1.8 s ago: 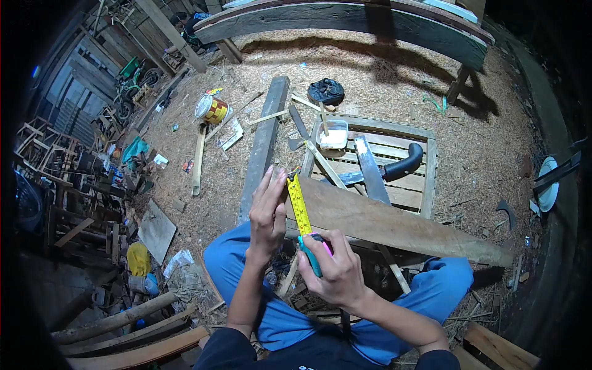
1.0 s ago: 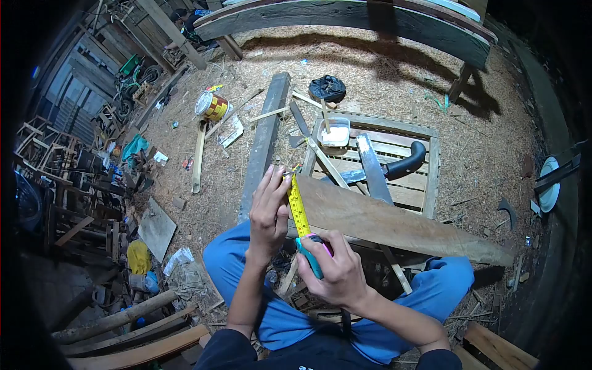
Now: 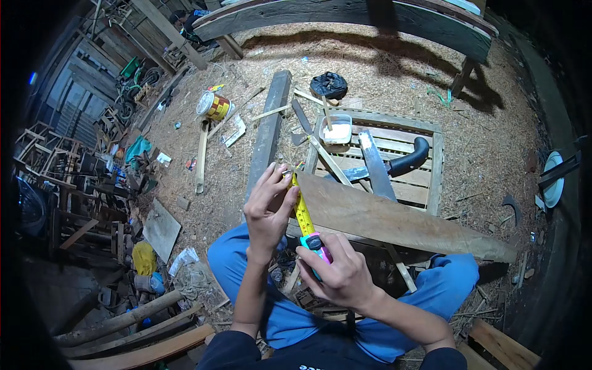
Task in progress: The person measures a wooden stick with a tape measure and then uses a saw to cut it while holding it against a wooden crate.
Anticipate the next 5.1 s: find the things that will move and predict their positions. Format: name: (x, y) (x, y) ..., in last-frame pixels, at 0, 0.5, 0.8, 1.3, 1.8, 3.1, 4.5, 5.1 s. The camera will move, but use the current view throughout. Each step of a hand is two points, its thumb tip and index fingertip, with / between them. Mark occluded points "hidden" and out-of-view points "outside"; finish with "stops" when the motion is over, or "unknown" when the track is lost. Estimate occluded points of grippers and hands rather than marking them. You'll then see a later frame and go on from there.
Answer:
left hand: (296, 188)/(289, 175) (296, 189)/(288, 178) (286, 188)/(287, 178) (281, 195)/(288, 178) (279, 195)/(286, 178) (287, 200)/(296, 179) (289, 199)/(297, 177) unknown

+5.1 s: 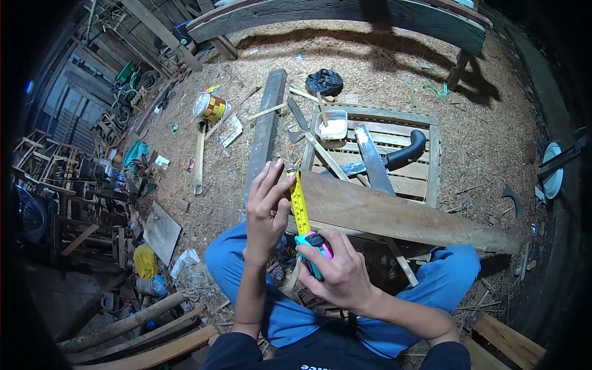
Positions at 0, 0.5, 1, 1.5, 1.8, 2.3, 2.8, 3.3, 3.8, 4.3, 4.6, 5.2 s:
teal and pink tape measure: (313, 250) (313, 249) (349, 239) (412, 223) (418, 220) (441, 209) (439, 207) (453, 195) (445, 203) (449, 193) (439, 191) (364, 231)
large curved wooden plank: (396, 218) (396, 218) (396, 218) (396, 218) (402, 204) (413, 192) (413, 183) (430, 169) (427, 175) (431, 152) (434, 150) (422, 136)
right hand: (304, 265)/(299, 246) (305, 265)/(300, 245) (339, 253)/(336, 235) (400, 229)/(406, 209) (398, 229)/(411, 207) (425, 221)/(437, 196) (425, 214)/(442, 191) (441, 196)/(459, 180) (431, 207)/(445, 188) (439, 193)/(453, 176) (429, 191)/(447, 170) (356, 233)/(364, 214)

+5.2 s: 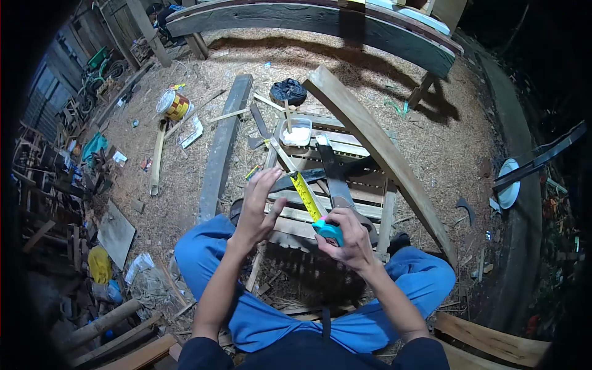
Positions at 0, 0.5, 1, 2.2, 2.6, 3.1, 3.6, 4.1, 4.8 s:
teal and pink tape measure: (328, 231) (324, 227) (322, 232) (367, 198) (367, 198) (365, 196) (358, 208) (337, 225) (346, 229)
long thin wooden stick: (313, 196) (313, 196) (313, 196) (314, 207) (320, 218) (319, 220) (318, 230) stops
left hand: (286, 198)/(278, 168) (286, 188)/(270, 163) (280, 185)/(281, 178) (312, 213)/(322, 207) (315, 226)/(324, 214) (322, 226)/(329, 214) (324, 235)/(327, 219) (327, 228)/(327, 211) (291, 199)/(289, 192)
right hand: (320, 235)/(328, 216) (316, 231)/(325, 213) (315, 235)/(318, 219) (331, 227)/(333, 208) (336, 223)/(340, 210) (359, 202)/(376, 175) (353, 216)/(360, 189) (345, 231)/(336, 210) (347, 239)/(338, 223)

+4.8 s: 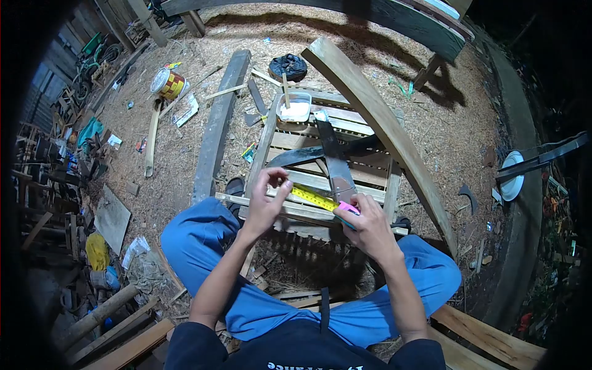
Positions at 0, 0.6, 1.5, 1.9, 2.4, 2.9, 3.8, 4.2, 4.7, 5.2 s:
teal and pink tape measure: (346, 214) (345, 217) (341, 221) (345, 221) (376, 205) (393, 199) (342, 205) (324, 210) (317, 212) (315, 213)
long thin wooden stick: (313, 214) (313, 214) (313, 214) (313, 214) (319, 209) (327, 168) (304, 214) (306, 218) (311, 228) (310, 230)
left hand: (287, 180)/(284, 172) (277, 172)/(268, 162) (283, 172)/(271, 160) (289, 171)/(274, 152) (323, 215)/(324, 205) (313, 186)/(307, 181) (302, 186)/(299, 190) (299, 186)/(296, 177) (295, 183)/(297, 186) (293, 178)/(296, 179)
right hand: (348, 225)/(338, 207) (341, 225)/(344, 210) (336, 227)/(337, 212) (338, 227)/(338, 211) (370, 203)/(377, 188) (386, 197)/(405, 183) (331, 205)/(344, 190) (316, 213)/(327, 197) (310, 214)/(319, 200) (308, 215)/(317, 202)

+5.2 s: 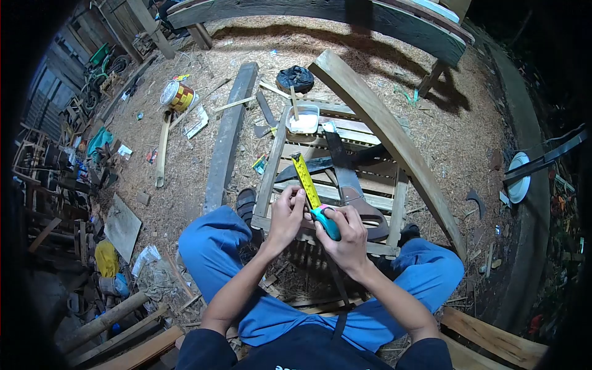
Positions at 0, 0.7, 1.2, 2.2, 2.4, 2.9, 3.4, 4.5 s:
teal and pink tape measure: (326, 221) (325, 222) (329, 220) (333, 216) (375, 196) (394, 208) (399, 210) (293, 188)
long thin wooden stick: (321, 237) (321, 236) (318, 235) (323, 235) (323, 188) (293, 209) (298, 205) (221, 203)
left hand: (303, 187)/(306, 188) (304, 189)/(303, 182) (302, 186)/(299, 183) (314, 193)/(310, 181) (328, 184)/(329, 168) (355, 196)/(351, 193) (359, 218)/(351, 214) (280, 198)/(267, 199)
right hand: (319, 223)/(327, 210) (319, 223)/(325, 208) (321, 220)/(331, 208) (326, 216)/(334, 204) (364, 198)/(377, 183) (388, 205)/(400, 195) (396, 205)/(405, 196) (333, 196)/(337, 179)

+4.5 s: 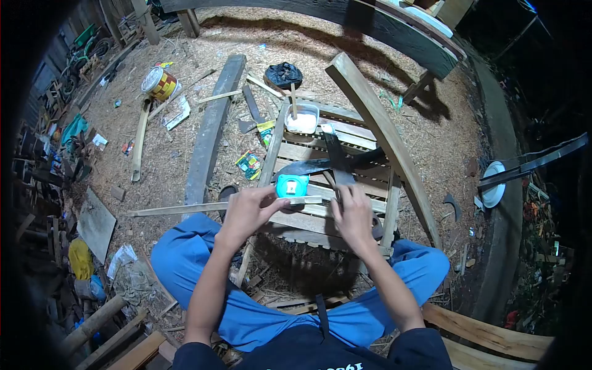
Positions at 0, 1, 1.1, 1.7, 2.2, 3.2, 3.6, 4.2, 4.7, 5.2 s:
long thin wooden stick: (227, 205) (336, 225) (348, 224) (358, 222) (345, 229) stops
hand saw with brown handle: (343, 179) (420, 251) (418, 255) (414, 259) (412, 257) (409, 260) (410, 261) (405, 272) (407, 255) (405, 273)
left hand: (286, 200)/(270, 201) (393, 238)/(383, 231) (404, 238)/(396, 227) (404, 232)/(391, 217) (399, 235)/(382, 217) (398, 241)/(401, 234) (397, 240)/(398, 234) stops
right hand: (335, 199)/(340, 182) (411, 291)/(420, 286) (411, 292)/(418, 289) (405, 295)/(412, 290) (405, 291)/(412, 287) (400, 293)/(407, 289) (400, 295)/(409, 291) (396, 305)/(402, 301) (401, 287)/(405, 283) (396, 305)/(403, 302)

